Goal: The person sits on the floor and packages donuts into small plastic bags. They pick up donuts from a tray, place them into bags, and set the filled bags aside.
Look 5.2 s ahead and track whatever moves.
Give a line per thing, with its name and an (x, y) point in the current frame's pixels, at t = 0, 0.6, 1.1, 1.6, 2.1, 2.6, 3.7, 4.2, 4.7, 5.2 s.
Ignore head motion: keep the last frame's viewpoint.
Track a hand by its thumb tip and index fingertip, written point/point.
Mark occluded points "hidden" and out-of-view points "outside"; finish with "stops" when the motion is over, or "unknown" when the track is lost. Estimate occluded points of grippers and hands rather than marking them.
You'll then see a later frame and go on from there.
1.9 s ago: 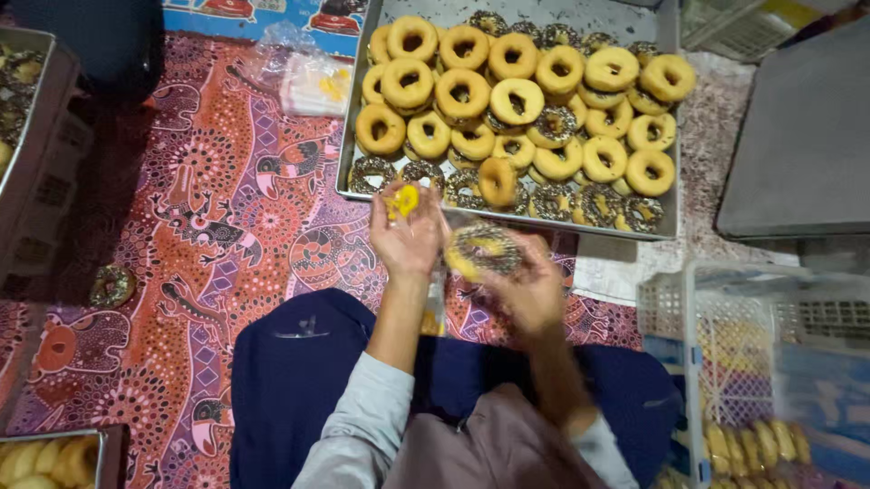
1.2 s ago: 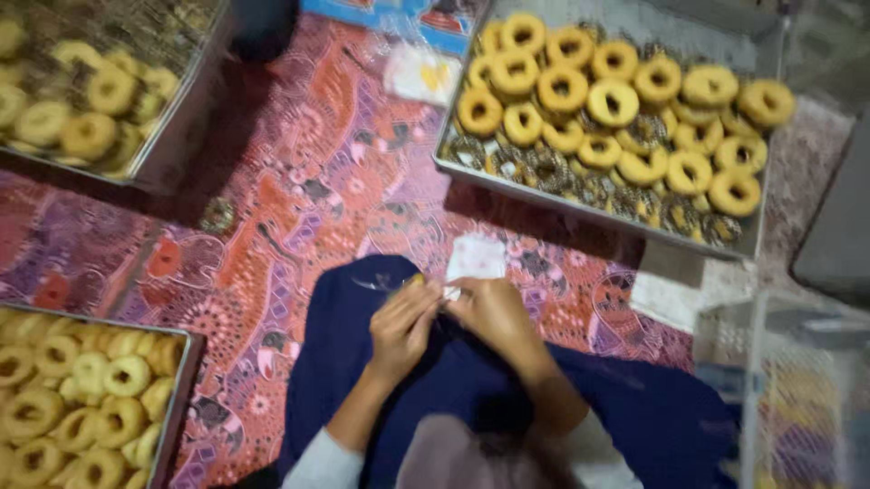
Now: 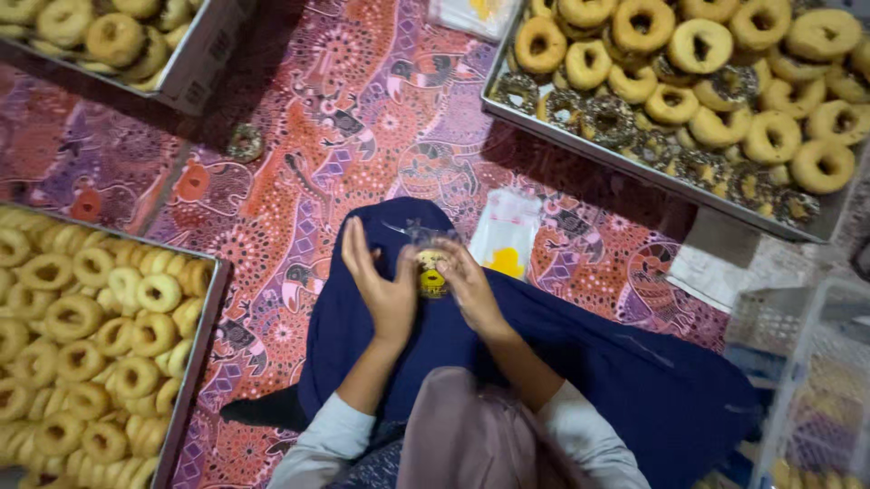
chocolate sprinkle donut: (432, 270) (423, 273) (421, 272) (428, 258) (434, 257) (427, 241) (570, 235) stops
clear plastic bag with yellow logo: (432, 268) (422, 268) (421, 267) (428, 253) (434, 252) (427, 243) (570, 235) stops
chocolate sprinkle donut: (608, 120) (608, 120) (608, 120) (608, 120) (608, 120) (608, 120) (608, 120) (608, 120) (613, 100) (533, 191)
clear plastic bag with yellow logo: hidden hidden hidden hidden hidden hidden (534, 208) (516, 184) (480, 160) (506, 157)
left hand: (405, 247)/(388, 230) (399, 240)/(404, 238) (396, 232)/(404, 238) (404, 230)/(403, 232) (414, 229)/(413, 226) (407, 251)/(404, 256) (535, 191)/(541, 181) (507, 162)/(498, 145) (443, 145)/(474, 136) (458, 142)/(486, 118)
right hand: (443, 269)/(439, 247) (449, 234)/(431, 237) (458, 232)/(426, 217) (441, 236)/(436, 232) (446, 221)/(441, 221) (464, 243)/(463, 241) (550, 207)/(547, 198) (547, 192)/(543, 187) (580, 113)/(647, 76) (518, 211)/(543, 176)

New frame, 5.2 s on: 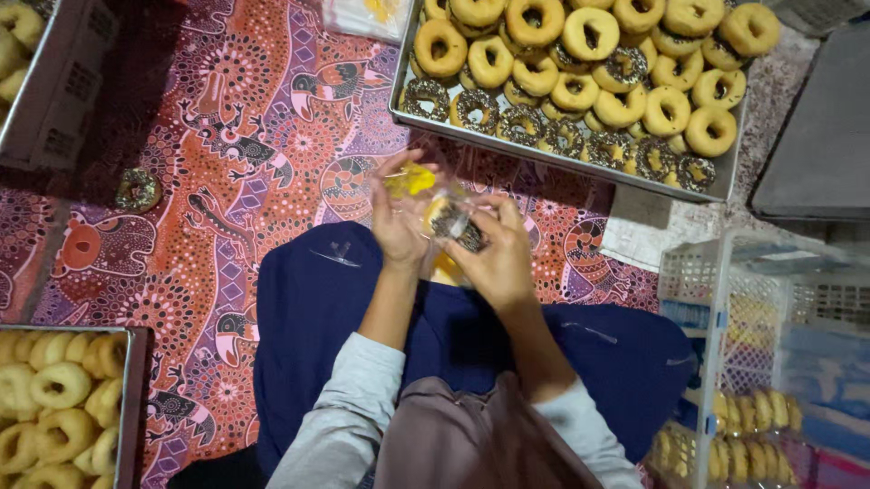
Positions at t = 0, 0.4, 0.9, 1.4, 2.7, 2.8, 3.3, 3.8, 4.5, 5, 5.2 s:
chocolate sprinkle donut: (454, 224) (453, 223) (448, 255) (377, 323) (348, 312) (337, 315) (357, 338) (358, 312) (400, 278) (510, 252) (512, 254)
clear plastic bag with yellow logo: (421, 190) (434, 191) (444, 260) (378, 316) (348, 310) (337, 307) (363, 323) (356, 302) (400, 278) (510, 252) (513, 254)
left hand: (367, 183)/(392, 151) (429, 199)/(457, 181) (444, 280)/(438, 255) (352, 302)/(360, 300) (314, 317)/(317, 305) (331, 315)/(317, 294) (368, 320)/(346, 300) (331, 328)/(330, 330) (385, 294)/(377, 301) (464, 179)/(475, 172) (470, 201)/(467, 199)
right hand: (443, 246)/(461, 207) (441, 235)/(453, 197) (463, 278)/(454, 234) (386, 316)/(388, 308) (369, 294)/(356, 295) (372, 283)/(358, 291) (422, 259)/(407, 242) (381, 290)/(384, 298) (429, 275)/(427, 271) (524, 235)/(552, 210) (510, 221)/(518, 204)

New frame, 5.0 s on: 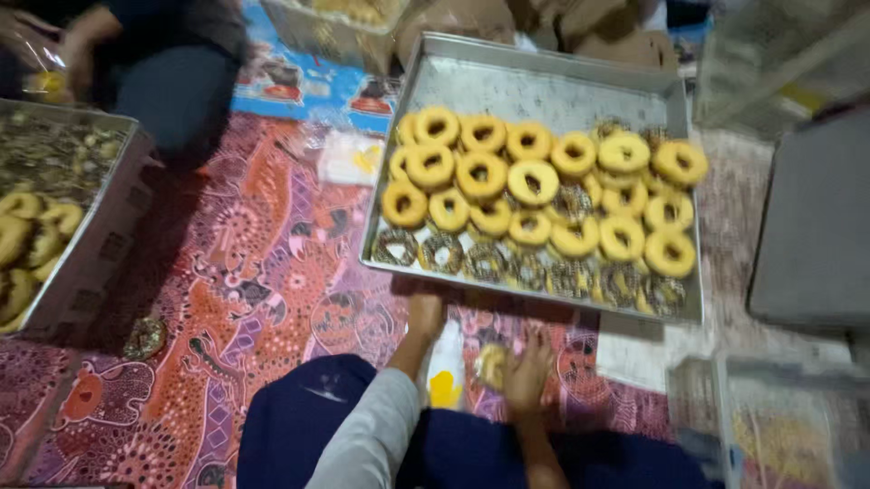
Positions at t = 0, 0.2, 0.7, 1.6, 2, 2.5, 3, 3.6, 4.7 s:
chocolate sprinkle donut: (575, 235) (575, 235) (575, 235) (575, 235) (575, 235) (578, 270) (470, 305) outside (329, 464)
clear plastic bag with yellow logo: hidden hidden (474, 342) (477, 352) (467, 307) (424, 274) (456, 288) outside (329, 459)
left hand: (443, 293)/(452, 285) (453, 312)/(451, 310) (446, 319)/(441, 303) (463, 337)/(462, 330) (457, 279)/(446, 257) (397, 251)/(408, 248) (428, 311)/(424, 272) (287, 465)/(293, 454) (312, 460)/(320, 448)
right hand: (505, 346)/(528, 319) (491, 331)/(497, 314) (480, 329)/(474, 325) (497, 375)/(492, 348) (491, 331)/(482, 323) (555, 282)/(599, 249) (461, 329)/(484, 281) (324, 488)/(328, 485) (346, 407)/(335, 386)

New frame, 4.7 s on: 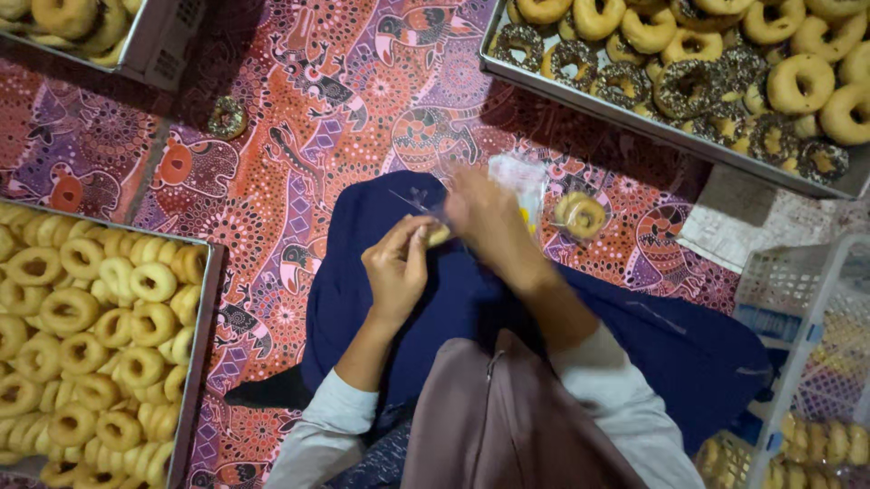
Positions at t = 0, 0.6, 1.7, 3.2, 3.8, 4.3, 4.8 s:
chocolate sprinkle donut: (434, 235) (424, 242) (611, 211) hidden hidden hidden hidden
clear plastic bag with yellow logo: (434, 231) (420, 230) (601, 210) hidden hidden hidden hidden
chocolate sprinkle donut: (687, 90) (687, 90) (687, 90) (687, 90) (687, 90) (687, 90) (698, 116)
clear plastic bag with yellow logo: hidden hidden hidden (524, 189) (591, 178) (551, 128) (542, 122)
left hand: (417, 229)/(425, 221) (393, 243)/(383, 225) (573, 190)/(570, 170) (525, 186)/(529, 176) (575, 157)/(577, 136) (549, 109)/(543, 94) (532, 110)/(535, 101)
right hand: (457, 188)/(453, 163) (419, 258)/(424, 220) (617, 213)/(611, 206) outside (615, 195)/(613, 173) (668, 133)/(678, 110) (695, 146)/(746, 69)

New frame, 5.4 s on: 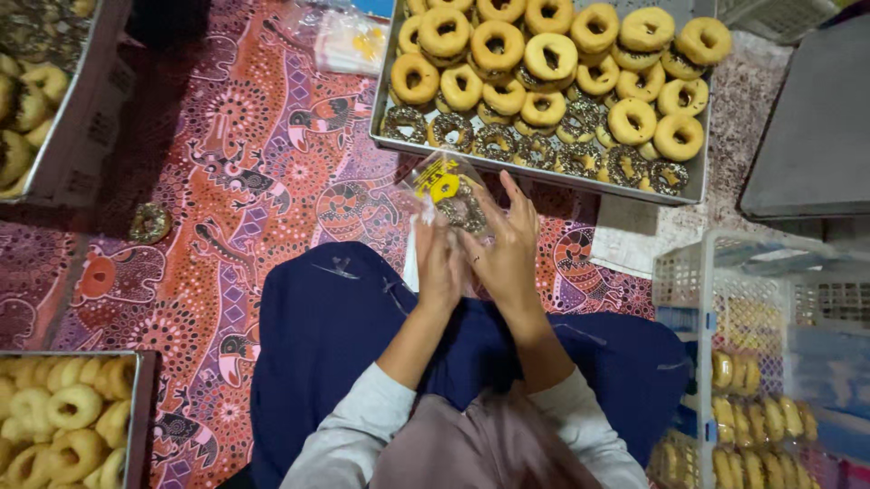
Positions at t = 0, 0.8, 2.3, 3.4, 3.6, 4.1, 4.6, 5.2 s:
chocolate sprinkle donut: (462, 211) (348, 364) (438, 293) (480, 276) (486, 273) stops
clear plastic bag with yellow logo: (446, 190) (351, 353) (438, 291) (480, 276) stops
chocolate sprinkle donut: (632, 121) (632, 121) (632, 121) (632, 121) (632, 121) (622, 124) (513, 223) (427, 259)
clear plastic bag with yellow logo: hidden hidden hidden (485, 200) (451, 217) (424, 193) (414, 197) (415, 238)
left hand: (441, 219)/(438, 193) (326, 320)/(336, 314) (422, 300)/(416, 299) (468, 235)/(453, 204) (445, 201)/(440, 185) (394, 183)/(420, 177) (378, 188)/(401, 173) (456, 304)/(419, 245)
right hand: (461, 235)/(477, 189) (345, 351)/(343, 344) (451, 274)/(458, 260) (485, 245)/(487, 223) (497, 226)/(503, 220) (603, 134)/(645, 111) (506, 244)/(528, 200) (433, 257)/(444, 217)

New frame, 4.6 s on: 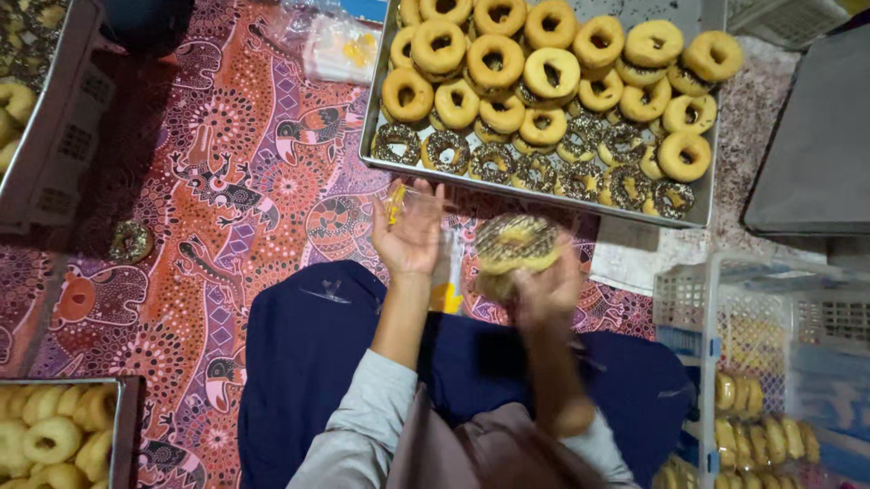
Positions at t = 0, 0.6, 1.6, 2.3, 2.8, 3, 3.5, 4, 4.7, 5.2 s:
chocolate sprinkle donut: (517, 244) (425, 281) (312, 368) (325, 360) (333, 354) (337, 351) (337, 369) (316, 370) (310, 329) (461, 287)
clear plastic bag with yellow logo: (411, 209) (412, 258) (313, 353) (336, 349) (331, 352) (347, 339) (338, 363) (318, 358) (313, 326) (461, 287)
left hand: (373, 200)/(397, 184) (455, 330)/(417, 267) (296, 353)/(297, 335) (325, 352)/(328, 338) (317, 343)/(318, 329) (314, 351)/(318, 338) (322, 349)/(322, 333) (293, 344)/(293, 329) (292, 359)/(296, 361) (429, 289)/(424, 284)
right hand: (508, 266)/(532, 219) (431, 276)/(443, 234) (385, 308)/(386, 296) (345, 324)/(329, 304) (330, 347)/(320, 323) (373, 289)/(367, 269) (335, 345)/(327, 324) (368, 311)/(376, 269) (354, 326)/(355, 325) (465, 277)/(468, 266)

